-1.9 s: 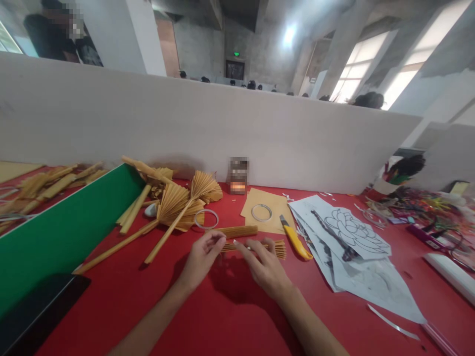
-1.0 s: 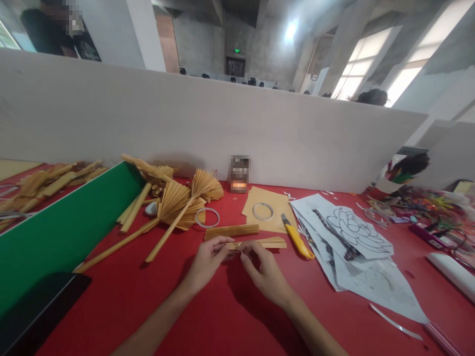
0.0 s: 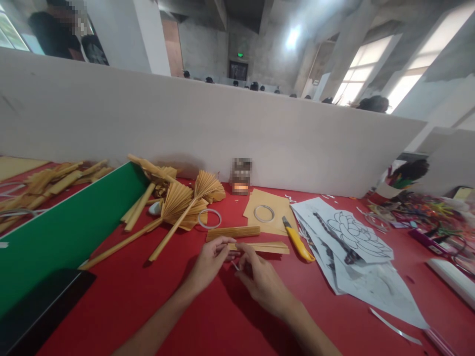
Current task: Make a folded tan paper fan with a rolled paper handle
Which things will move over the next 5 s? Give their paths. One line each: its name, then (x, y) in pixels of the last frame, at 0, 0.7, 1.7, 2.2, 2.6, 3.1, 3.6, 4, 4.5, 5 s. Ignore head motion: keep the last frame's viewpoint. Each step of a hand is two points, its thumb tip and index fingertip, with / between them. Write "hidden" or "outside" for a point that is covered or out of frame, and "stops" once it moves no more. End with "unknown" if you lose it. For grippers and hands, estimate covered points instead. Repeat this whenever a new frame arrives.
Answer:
pleated tan paper strip: (257, 247) (255, 251) (251, 248) (250, 247) (248, 247) (248, 248) (246, 247) (255, 255) stops
left hand: (235, 245)/(236, 243) (236, 247)/(239, 244) (236, 247)/(242, 247) (236, 248)/(240, 249) (237, 247)/(238, 246) (239, 248)/(239, 248) (236, 245)/(237, 245) (237, 248)/(238, 248) (238, 250)/(237, 252) (263, 221)/(266, 219)
right hand: (242, 272)/(235, 250) (238, 256)/(234, 236) (239, 251)/(233, 231) (238, 248)/(233, 229) (247, 247)/(243, 229) (248, 247)/(244, 230) (255, 243)/(252, 239) (244, 248)/(246, 255) (250, 248)/(248, 255) (239, 259)/(233, 256)

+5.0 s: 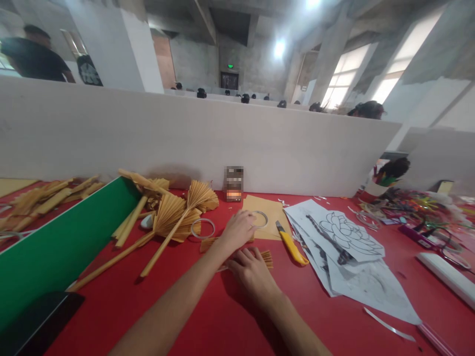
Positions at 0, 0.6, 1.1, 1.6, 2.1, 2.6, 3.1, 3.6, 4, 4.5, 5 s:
thin white tape roll: (258, 220) (228, 241) (232, 252) (233, 259) (235, 263) (236, 263) (236, 262) (237, 261) (236, 261) (231, 245) (224, 255)
left hand: (256, 228)/(259, 226) (222, 254)/(228, 254) (229, 269)/(236, 268) (229, 266)/(229, 285) (229, 266)/(229, 283) (229, 266)/(228, 283) (228, 266)/(227, 283) (230, 266)/(232, 281) (228, 262)/(218, 280) (225, 254)/(230, 259) (223, 260)/(222, 254)
right hand: (233, 269)/(227, 266) (248, 258)/(242, 248) (240, 254)/(240, 233) (244, 255)/(233, 244) (244, 253)/(234, 244) (244, 253)/(235, 241) (245, 251)/(238, 239) (246, 249)/(239, 238) (242, 252)/(236, 240) (242, 252)/(239, 237) (237, 256)/(229, 253)

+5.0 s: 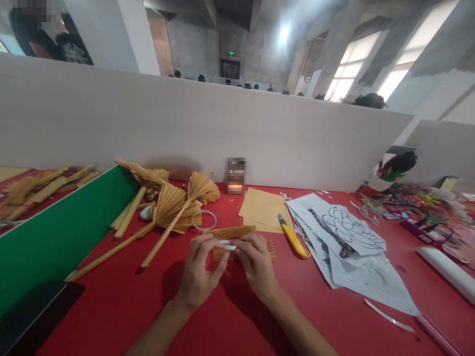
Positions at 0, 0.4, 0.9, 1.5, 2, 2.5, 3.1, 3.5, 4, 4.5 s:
thin white tape roll: (226, 246) (225, 236) (221, 240) (219, 240) (220, 239) (221, 240) (221, 241) (211, 233) (218, 238) (221, 241)
left hand: (226, 251)/(225, 246) (227, 249)/(230, 249) (227, 248)/(230, 247) (228, 250)/(230, 248) (229, 251)/(232, 250) (229, 251)/(232, 252) (229, 250)/(232, 249) (218, 241)/(222, 239) (225, 246)/(228, 244) (227, 248)/(229, 250)
right hand: (239, 248)/(231, 244) (238, 250)/(237, 230) (239, 252)/(229, 244) (238, 255)/(229, 240) (239, 252)/(232, 244) (238, 253)/(232, 241) (237, 249)/(234, 243) (243, 241)/(240, 241) (239, 245)/(243, 232) (235, 251)/(232, 254)

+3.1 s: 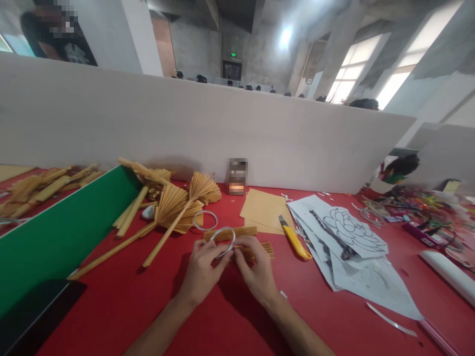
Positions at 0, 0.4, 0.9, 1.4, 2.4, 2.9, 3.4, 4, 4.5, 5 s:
pleated tan paper strip: (244, 253) (244, 253) (244, 253) (244, 253) (259, 253) (246, 264) (236, 275) (225, 280) (226, 284) (227, 284)
thin white tape roll: (223, 241) (212, 234) (219, 239) (222, 242) (182, 232) stops
left hand: (231, 251)/(233, 250) (219, 242)/(223, 240) (226, 247)/(230, 245) (228, 248)/(230, 250) (251, 259)/(254, 246) (253, 250)/(253, 248) (258, 255)/(257, 263) (258, 258)/(254, 275) (257, 258)/(254, 275) (257, 257)/(254, 270)
right hand: (239, 250)/(235, 244) (245, 242)/(241, 242) (240, 246)/(245, 233) (236, 252)/(233, 255) (281, 248)/(277, 246) (275, 252)/(275, 236) (268, 259)/(255, 245) (262, 255)/(245, 244) (262, 250)/(246, 241) (260, 251)/(248, 240)

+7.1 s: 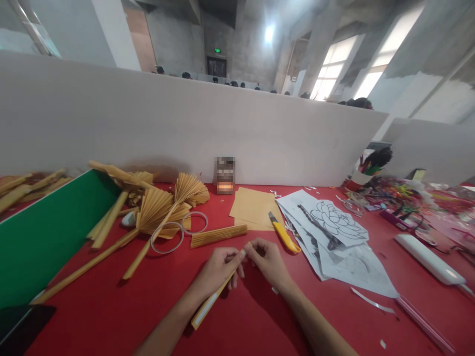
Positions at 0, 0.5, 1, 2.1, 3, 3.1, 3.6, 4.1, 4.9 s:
pleated tan paper strip: (220, 286) (226, 279) (224, 271) stops
yellow utility knife: (284, 234) (284, 234) (274, 229) (254, 252) (256, 251) (256, 251) (255, 252) (256, 253) (259, 251)
left hand: (247, 252)/(244, 266) (245, 250)/(245, 262) (239, 243)/(239, 253) (238, 242)/(238, 259) (238, 241)/(240, 257) (238, 241)/(240, 256) (238, 241)/(240, 256) (237, 242)/(240, 259) (238, 244)/(237, 255)
right hand: (246, 243)/(248, 255) (258, 234)/(254, 245) (277, 237)/(271, 220) (263, 257)/(251, 245) (264, 256)/(252, 244) (264, 257)/(252, 244) (264, 256)/(251, 244) (263, 257)/(252, 245) (263, 253)/(256, 248)

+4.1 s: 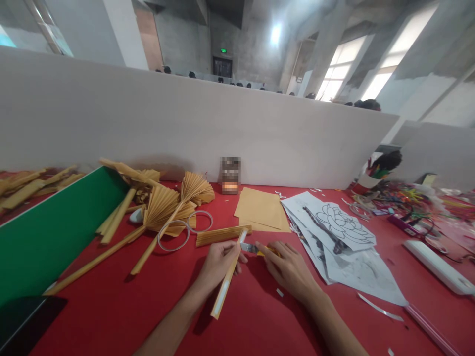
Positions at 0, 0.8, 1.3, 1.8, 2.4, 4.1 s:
pleated tan paper strip: (230, 273) (229, 274) (228, 278) (232, 279) (232, 285) hidden
yellow utility knife: (264, 254) (267, 252) (268, 253) (279, 245) (290, 248) (290, 248)
left hand: (243, 242)/(245, 260) (244, 244)/(242, 255) (245, 246)/(245, 256) (249, 249)/(247, 262) (253, 256)/(251, 270) (210, 220)/(230, 227)
right hand: (268, 258)/(257, 245) (268, 254)/(261, 249) (269, 251)/(268, 260) (271, 247)/(268, 243) (257, 255)/(256, 260) unknown

